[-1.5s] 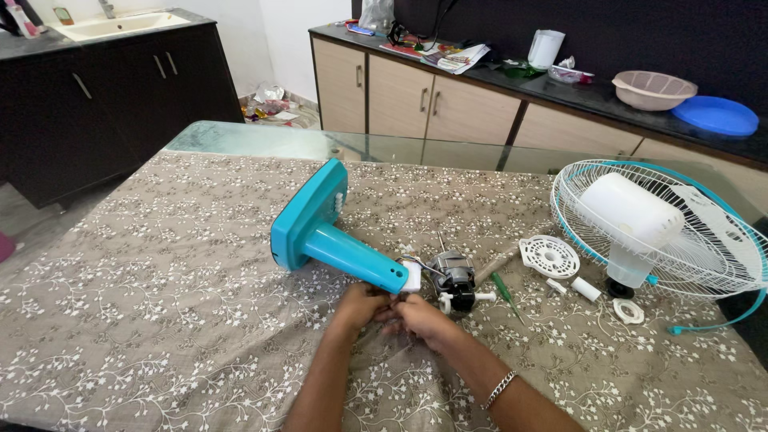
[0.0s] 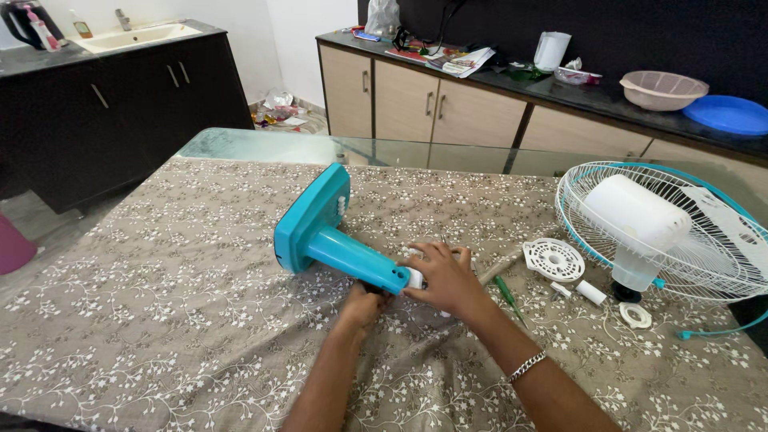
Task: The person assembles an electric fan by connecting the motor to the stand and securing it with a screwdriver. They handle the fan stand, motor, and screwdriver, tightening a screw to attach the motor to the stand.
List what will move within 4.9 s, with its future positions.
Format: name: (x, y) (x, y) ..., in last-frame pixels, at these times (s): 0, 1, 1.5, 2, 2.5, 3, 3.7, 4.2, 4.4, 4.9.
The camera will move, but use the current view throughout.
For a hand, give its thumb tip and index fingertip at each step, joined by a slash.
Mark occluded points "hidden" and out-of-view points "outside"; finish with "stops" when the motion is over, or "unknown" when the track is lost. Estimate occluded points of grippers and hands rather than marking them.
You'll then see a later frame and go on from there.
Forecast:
left hand: (387, 297)/(389, 279) (382, 264)/(391, 262) (390, 261)/(395, 263) (392, 265)/(394, 272) (383, 254)/(388, 269) (385, 262)/(391, 273) (396, 265)/(396, 265) (396, 265)/(389, 257) stops
right hand: (407, 298)/(401, 266) (406, 290)/(404, 256) (402, 295)/(406, 261) (401, 296)/(407, 270) (369, 327)/(362, 314) (360, 333)/(353, 332) (416, 270)/(415, 263) (413, 274)/(408, 265) stops

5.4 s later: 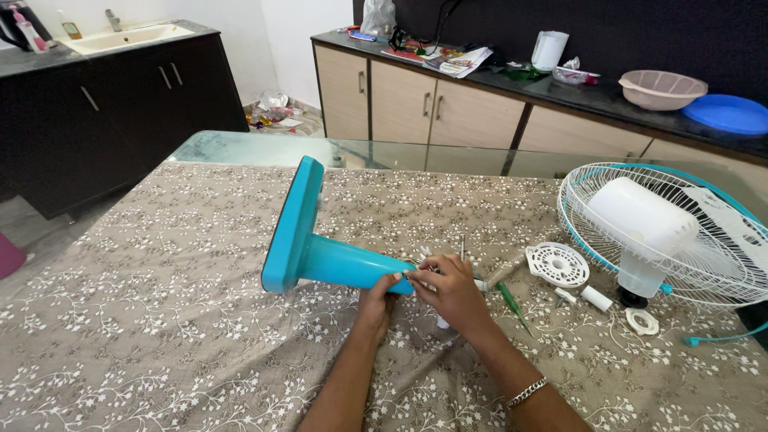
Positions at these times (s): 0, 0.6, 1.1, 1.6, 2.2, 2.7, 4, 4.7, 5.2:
turquoise fan stand: (318, 257) (318, 256) (322, 252) (322, 252) (323, 252) (322, 251) (323, 252) (328, 253) (333, 247)
right hand: (412, 286)/(409, 274) (412, 284)/(418, 277) (415, 283)/(413, 271) (416, 284)/(408, 268) (414, 284)/(417, 272) (414, 284)/(416, 273) (410, 286)/(418, 259) (409, 285)/(416, 248) (418, 289)/(416, 252)

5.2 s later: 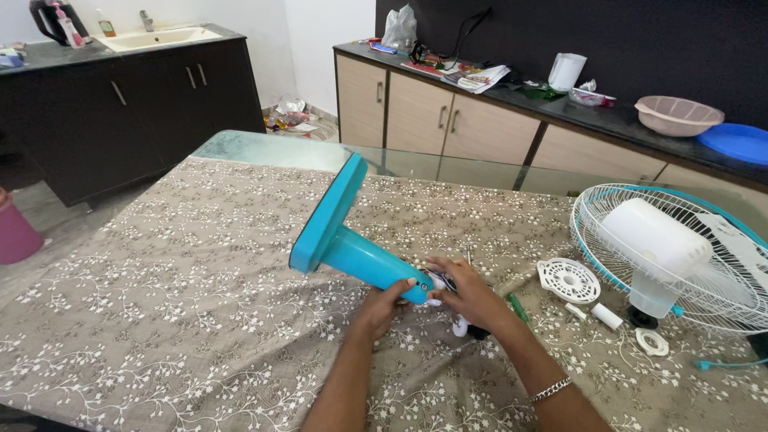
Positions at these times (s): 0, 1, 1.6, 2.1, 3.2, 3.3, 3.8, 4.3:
right hand: (429, 296)/(429, 260) (420, 289)/(426, 258) (426, 292)/(427, 263) (431, 293)/(427, 253) (423, 284)/(437, 253) (450, 270)/(460, 251) (575, 307)/(584, 304) (571, 316)/(590, 317)

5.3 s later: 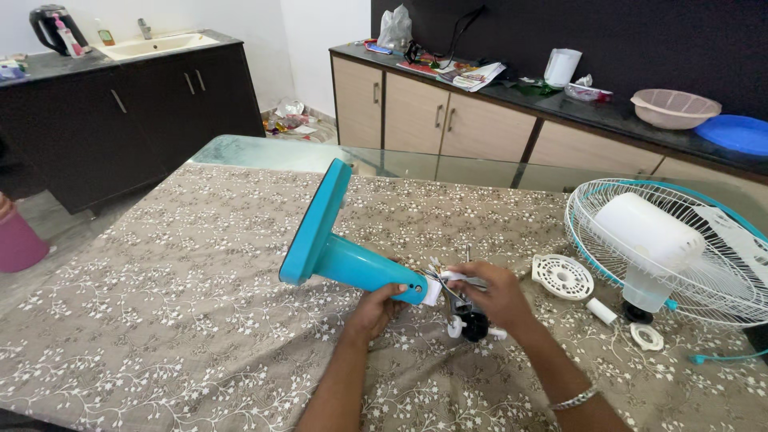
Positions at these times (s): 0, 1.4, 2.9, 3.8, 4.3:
small white wing knob: (455, 276) (413, 286) stops
right hand: (455, 286)/(453, 269) (415, 307)/(431, 286) (420, 296)/(438, 290) (429, 297)/(438, 295) (412, 302)/(416, 282)

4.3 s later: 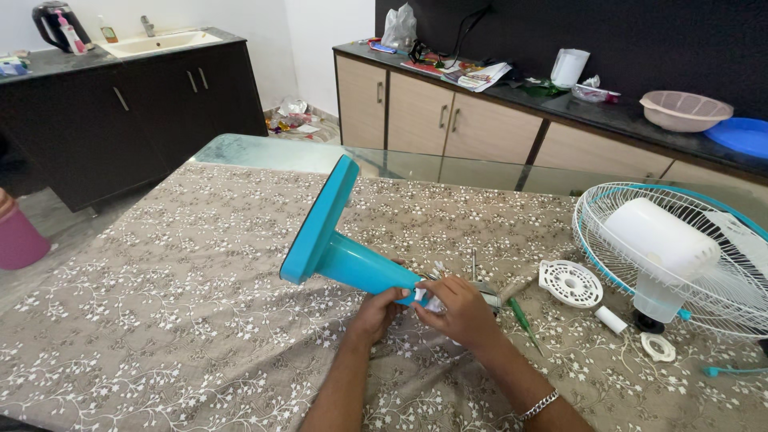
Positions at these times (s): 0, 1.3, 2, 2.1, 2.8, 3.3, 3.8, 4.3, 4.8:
right hand: (417, 307)/(420, 287) (411, 292)/(432, 289) (416, 294)/(420, 278) (421, 301)/(423, 277) (422, 300)/(421, 284) (418, 296)/(429, 284) (422, 304)/(420, 278) (416, 298)/(432, 291) (428, 309)/(427, 287)

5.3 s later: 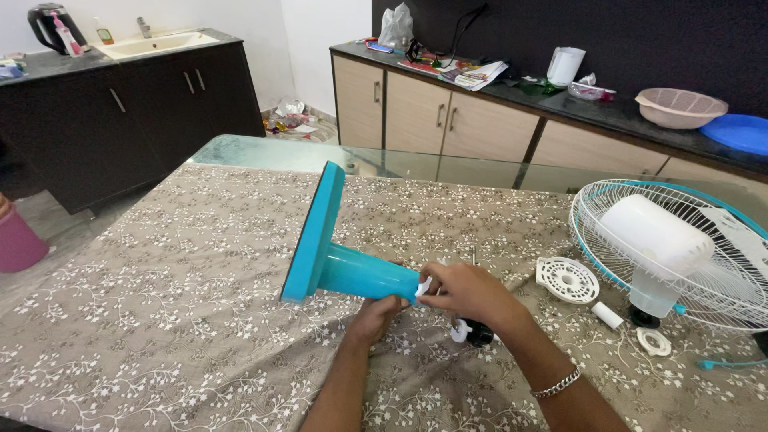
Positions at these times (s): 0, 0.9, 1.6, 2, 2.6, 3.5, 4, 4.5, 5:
right hand: (419, 302)/(426, 285) (412, 287)/(420, 275) (420, 301)/(426, 280) (415, 285)/(421, 270) (419, 303)/(423, 279) (422, 303)/(432, 277) (423, 306)/(417, 281) (422, 300)/(423, 278) (421, 308)/(423, 286)

